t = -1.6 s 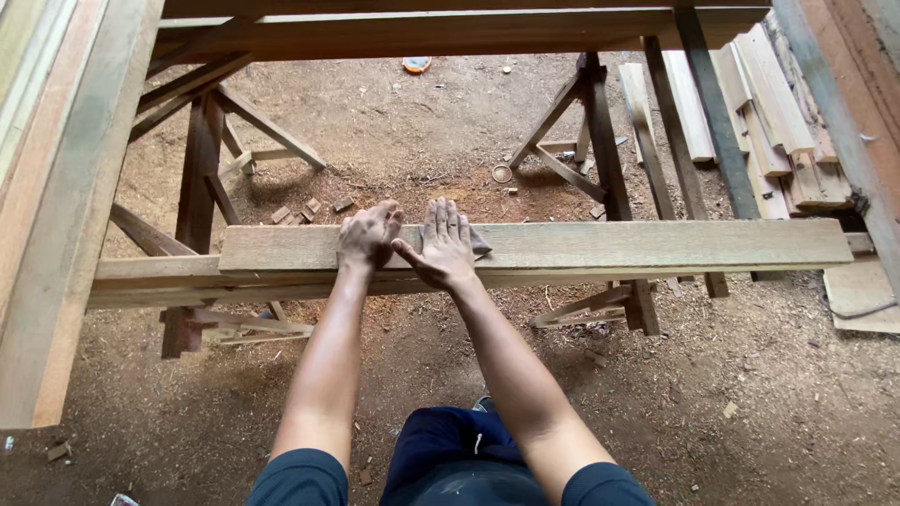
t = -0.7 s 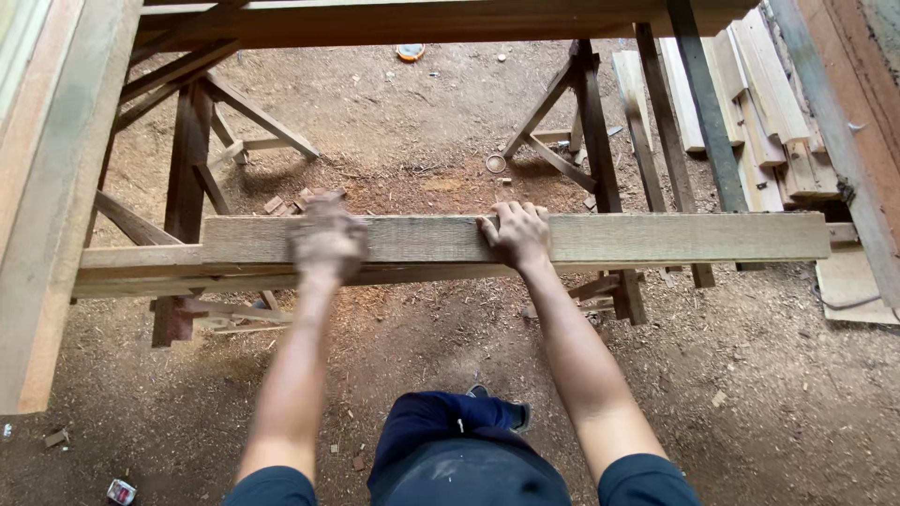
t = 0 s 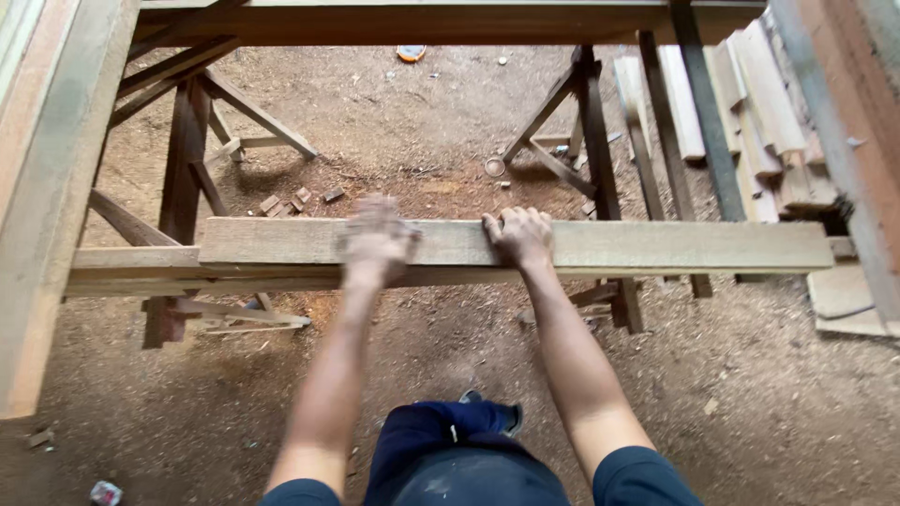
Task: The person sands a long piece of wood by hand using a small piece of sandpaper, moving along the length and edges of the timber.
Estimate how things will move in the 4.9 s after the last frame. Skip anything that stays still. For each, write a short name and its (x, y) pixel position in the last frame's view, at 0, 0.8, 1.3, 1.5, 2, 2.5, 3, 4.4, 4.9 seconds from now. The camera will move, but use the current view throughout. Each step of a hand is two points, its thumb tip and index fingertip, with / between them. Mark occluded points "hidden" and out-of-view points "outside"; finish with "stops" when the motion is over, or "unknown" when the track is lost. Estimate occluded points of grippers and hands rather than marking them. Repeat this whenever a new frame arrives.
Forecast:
long pale wooden plank: (517, 243) (521, 244) (513, 237) (517, 231) (513, 234) (519, 233) (520, 236) (527, 231) (532, 231)
small folded piece of sandpaper: (382, 242) (328, 241) (424, 245) (291, 235) (379, 240) (434, 245) (323, 237) (344, 231) (351, 231)
left hand: (407, 225)/(384, 195) (353, 222)/(316, 202) (439, 250)/(411, 216) (324, 214)/(283, 197) (408, 242)/(381, 207) (441, 267)/(410, 222) (332, 228)/(316, 201) (356, 233)/(349, 214) (377, 243)/(359, 204)
right hand: (484, 216)/(503, 228) (485, 217)/(507, 230) (485, 209)/(510, 219) (487, 207)/(512, 222) (484, 207)/(510, 223) (488, 206)/(514, 220) (488, 208)/(512, 222) (463, 204)/(487, 226) (469, 201)/(493, 223)

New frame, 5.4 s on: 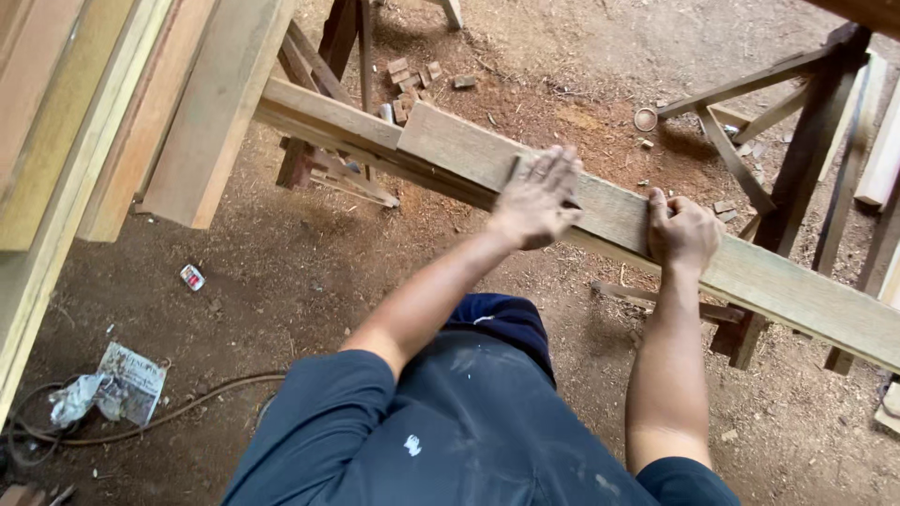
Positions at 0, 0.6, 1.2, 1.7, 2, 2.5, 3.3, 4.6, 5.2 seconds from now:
long pale wooden plank: (706, 253) (712, 247) (714, 248) (716, 249) (713, 249) (721, 253) (734, 259) (739, 257) (740, 252)
small folded piece of sandpaper: (544, 187) (564, 193) (551, 184) (470, 144) (539, 178) (607, 203) (571, 188) (561, 180) (591, 187)
left hand: (571, 199)/(563, 147) (584, 234)/(576, 166) (582, 213)/(565, 149) (530, 165)/(493, 113) (571, 201)/(556, 152) (633, 245)/(628, 176) (596, 221)/(592, 162) (590, 203)/(594, 170) (618, 196)/(623, 186)
right hand: (655, 191)/(661, 220) (658, 179)/(666, 213) (657, 181)/(665, 215) (658, 182)/(665, 215) (657, 184)/(665, 216) (672, 187)/(674, 218) (690, 197)/(679, 217) (660, 268)/(711, 202) (662, 264)/(714, 202)

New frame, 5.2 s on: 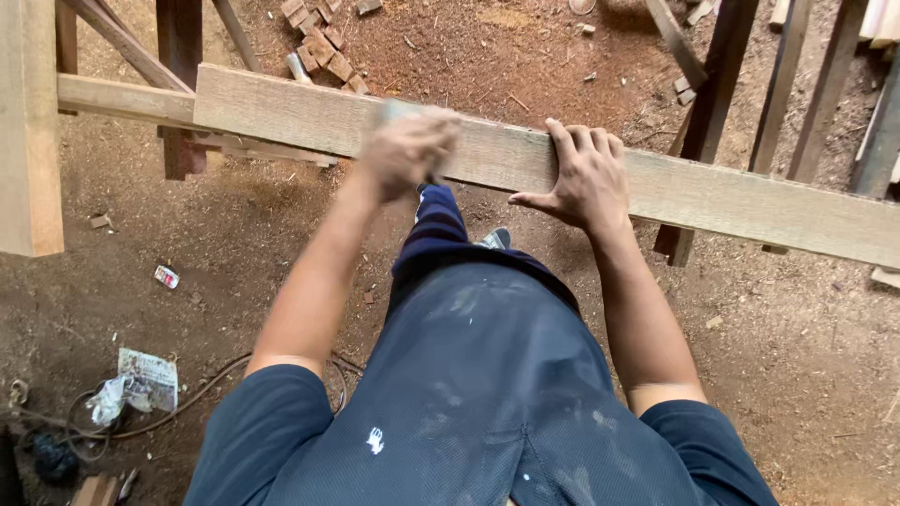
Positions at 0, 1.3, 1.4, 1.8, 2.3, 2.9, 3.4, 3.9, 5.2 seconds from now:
small folded piece of sandpaper: (411, 138) (390, 135) (413, 140) (402, 136) (400, 130) (315, 125) (262, 119) (352, 129) (226, 97)
left hand: (442, 141)/(451, 127) (408, 116)/(404, 110) (439, 120)/(433, 111) (420, 114)/(414, 113) (413, 104)/(410, 111) (383, 131)/(363, 105) (347, 124)/(292, 79) (412, 161)/(373, 113) (321, 91)/(265, 59)
right hand: (509, 206)/(556, 120) (514, 204)/(558, 123) (513, 204)/(557, 124) (513, 204)/(558, 124) (514, 203)/(560, 122) (517, 202)/(563, 119) (508, 201)/(551, 114) (510, 196)/(550, 110) (491, 183)/(531, 86)

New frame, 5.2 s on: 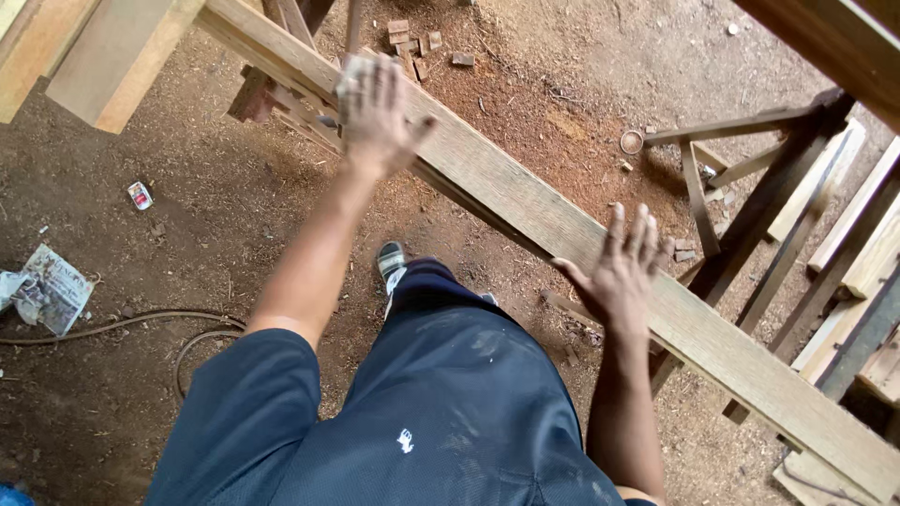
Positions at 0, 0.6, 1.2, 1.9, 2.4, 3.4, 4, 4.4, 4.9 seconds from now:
long pale wooden plank: (633, 288) (607, 271) (624, 267) (652, 291) (620, 270) (619, 275) (602, 264) (576, 240) (556, 223)
small folded piece of sandpaper: (366, 87) (433, 137) (486, 163) (516, 187) (490, 174) (637, 278) (677, 311) (594, 252) (588, 237)
left hand: (448, 123)/(411, 74) (471, 192)/(461, 121) (489, 233)/(505, 164) (497, 173)/(529, 163) (461, 121)/(469, 87) (485, 153)/(478, 129) (498, 167)/(509, 128) (519, 184)/(535, 136) (492, 235)/(543, 155)
right hand: (549, 262)/(618, 202) (487, 230)/(535, 158) (502, 236)/(544, 167) (513, 163)/(541, 136) (458, 135)/(502, 106) (625, 236)/(671, 235) (681, 259)/(723, 257) (590, 229)/(611, 237) (580, 222)/(595, 217)

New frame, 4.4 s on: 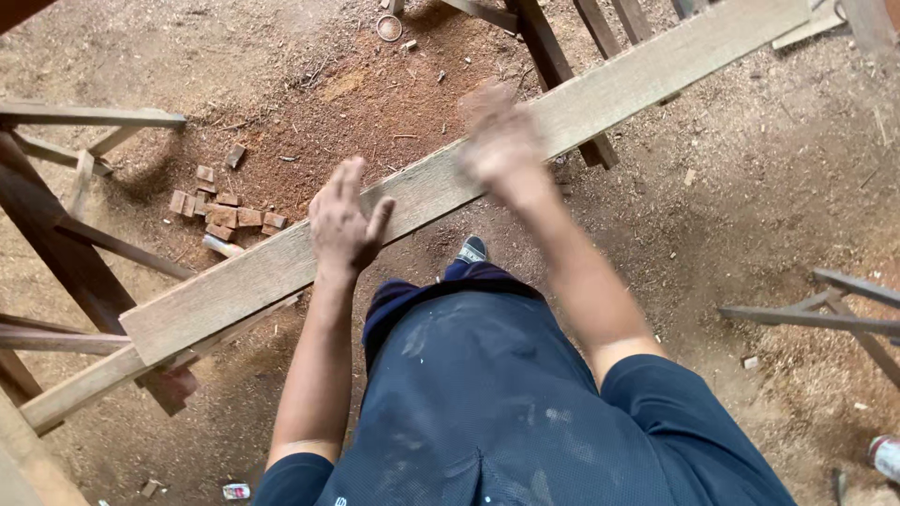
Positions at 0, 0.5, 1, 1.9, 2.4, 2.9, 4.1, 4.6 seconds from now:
long pale wooden plank: (471, 166) (446, 176) (438, 171) (440, 180) (441, 162) (461, 142) (462, 141) (452, 142)
small folded piece of sandpaper: (495, 143) (477, 143) (438, 177) (593, 90) (704, 25) outside outside (683, 13)
left hand: (391, 196)/(354, 156) (428, 240)/(375, 157) (424, 218)/(377, 159) (463, 197)/(417, 138) (519, 152)/(474, 86) (548, 151)/(510, 71) (541, 154)/(506, 76) (537, 155)/(504, 72)
right hand: (470, 139)/(489, 118) (458, 146)/(462, 125) (430, 186)/(425, 138) (566, 96)/(579, 41) (661, 5)/outside outside outside (638, 1)/outside

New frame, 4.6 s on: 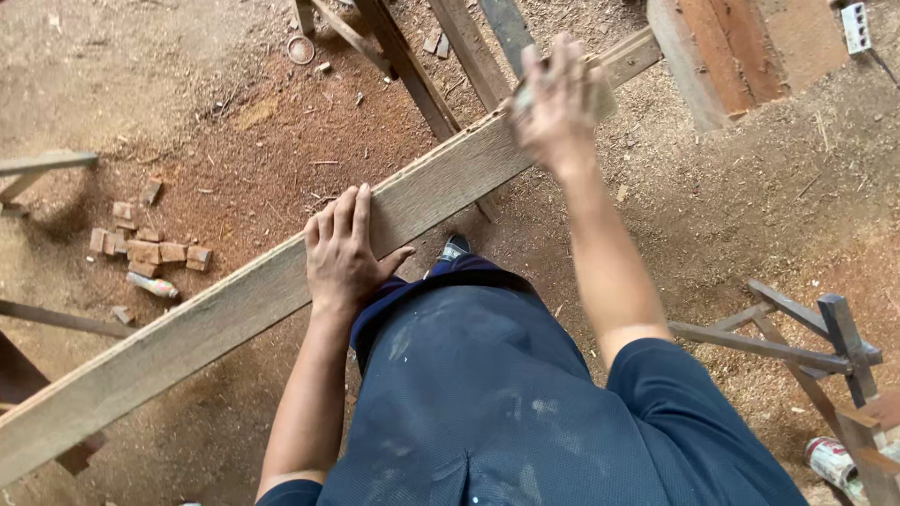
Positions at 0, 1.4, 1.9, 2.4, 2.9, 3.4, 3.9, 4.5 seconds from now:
long pale wooden plank: (312, 261) (315, 279) (284, 292) (282, 297) (311, 294) (313, 287) (315, 278) (299, 285)
small folded piece of sandpaper: (551, 98) (630, 131) (366, 237) (392, 221) (500, 176) (554, 155) (604, 126) (516, 156)
left hand: (413, 255)/(362, 182) (269, 311)/(238, 302) (284, 319)/(243, 291) (256, 310)/(259, 290) (284, 322)/(261, 279) (279, 316)/(229, 257) (376, 263)/(346, 244) (414, 246)/(379, 218)
right hand: (499, 92)/(525, 50) (622, 114)/(681, 103) (344, 251)/(348, 198) (364, 232)/(353, 210) (466, 169)/(486, 143) (499, 155)/(503, 122) (566, 130)/(573, 106) (484, 170)/(486, 148)

